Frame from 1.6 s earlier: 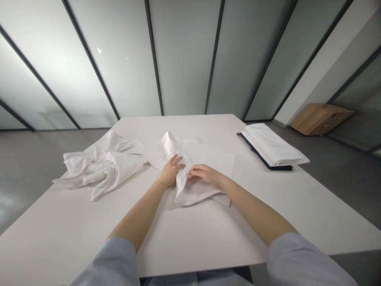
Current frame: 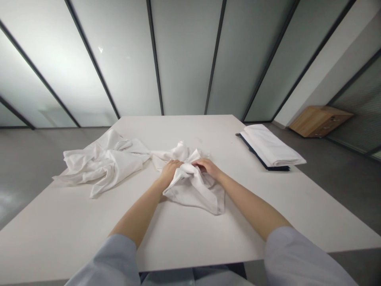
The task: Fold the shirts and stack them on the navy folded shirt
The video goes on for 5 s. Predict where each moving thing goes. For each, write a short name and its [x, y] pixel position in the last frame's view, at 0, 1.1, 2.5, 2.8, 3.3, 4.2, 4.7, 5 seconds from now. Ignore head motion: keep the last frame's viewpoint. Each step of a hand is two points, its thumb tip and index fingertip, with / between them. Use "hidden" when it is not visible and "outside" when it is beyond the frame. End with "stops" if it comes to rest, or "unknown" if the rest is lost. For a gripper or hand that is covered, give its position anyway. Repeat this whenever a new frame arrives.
white shirt: [189, 176] hidden [120, 153] stops
white shirt: [272, 145] [272, 145] [217, 152] [193, 157] [194, 158] [195, 169] stops
right hand: [197, 163]/[195, 169] [216, 156]/[215, 160] [206, 164]/[203, 158] [199, 167]/[200, 162] [224, 152]/[222, 159] [218, 160]/[219, 158] [192, 173]/[187, 177] [204, 162]/[197, 159]

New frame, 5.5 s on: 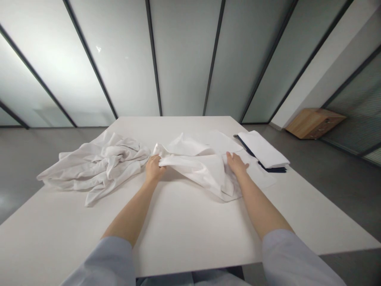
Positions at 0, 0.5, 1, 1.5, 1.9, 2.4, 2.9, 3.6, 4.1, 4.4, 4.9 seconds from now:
white shirt: [199, 165] [199, 173] [196, 175] [134, 125] [112, 155] [100, 157] stops
white shirt: [264, 149] [264, 149] [264, 149] [264, 149] [264, 149] [264, 149] [257, 145] [226, 143] [192, 158] [189, 159] [179, 156]
left hand: [164, 164]/[165, 162] [190, 179]/[183, 157] [182, 175]/[183, 169] [128, 141]/[122, 136] [113, 163]/[100, 157] [170, 165]/[173, 157] [176, 171]/[178, 166] [178, 171]/[179, 163] [187, 177]/[185, 169] [179, 165]/[179, 170] [156, 159]/[148, 151]
right hand: [226, 153]/[228, 154] [197, 163]/[194, 165] [211, 153]/[203, 163] [218, 153]/[216, 160] [216, 154]/[214, 161] [217, 154]/[215, 160] [264, 152]/[267, 150] [215, 155]/[214, 152] [199, 161]/[198, 165] [219, 153]/[216, 159] [196, 170]/[196, 166]

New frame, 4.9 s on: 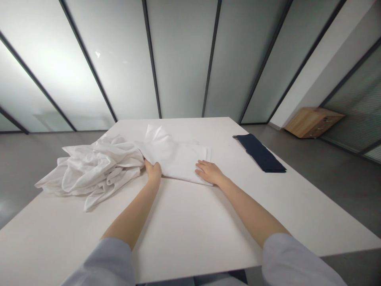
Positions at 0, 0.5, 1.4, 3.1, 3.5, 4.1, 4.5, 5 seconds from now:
white shirt: [179, 158] [195, 163] [196, 173] hidden hidden [106, 153] stops
navy shirt: [260, 153] [260, 153] [260, 153] [260, 153] [260, 153] [260, 153] [260, 153] [249, 150]
left hand: [156, 161]/[147, 153] [179, 172]/[178, 164] [184, 176]/[187, 172] unknown
right hand: [196, 172]/[196, 168] [220, 161]/[224, 157] [195, 163]/[192, 167] [216, 152]/[212, 160] [214, 153]/[211, 160] [213, 156]/[212, 161] [229, 155]/[227, 154] [248, 161]/[252, 157]

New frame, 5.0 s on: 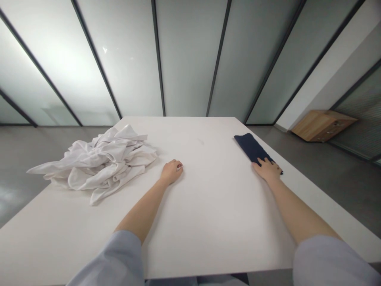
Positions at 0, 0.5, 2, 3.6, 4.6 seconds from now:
navy shirt: [255, 152] [186, 155] [184, 164] [197, 167] [203, 170]
left hand: [180, 168]/[182, 168] [193, 181]/[188, 163] [169, 162]/[158, 148] [169, 160]/[157, 148] [186, 172]/[182, 153]
right hand: [253, 163]/[257, 159] [190, 166]/[187, 169] [199, 172]/[194, 165] [213, 173]/[216, 170] [204, 161]/[201, 163]

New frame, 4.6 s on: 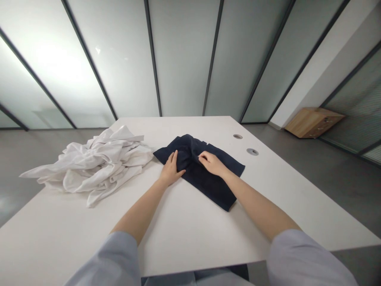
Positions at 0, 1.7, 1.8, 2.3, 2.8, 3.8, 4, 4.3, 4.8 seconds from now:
navy shirt: [199, 168] [195, 174] [195, 174] [127, 104] [108, 143] [92, 149] stops
left hand: [183, 171]/[179, 152] [184, 178]/[189, 165] [182, 176]/[187, 167] [115, 115]/[102, 106] [113, 143]/[89, 127] [179, 165]/[173, 157] [182, 169]/[174, 157] unknown
right hand: [200, 159]/[198, 161] [191, 163]/[187, 174] [200, 160]/[195, 169] [214, 160]/[212, 164] [212, 161]/[211, 165] [195, 165]/[200, 156] [192, 169]/[198, 158] unknown

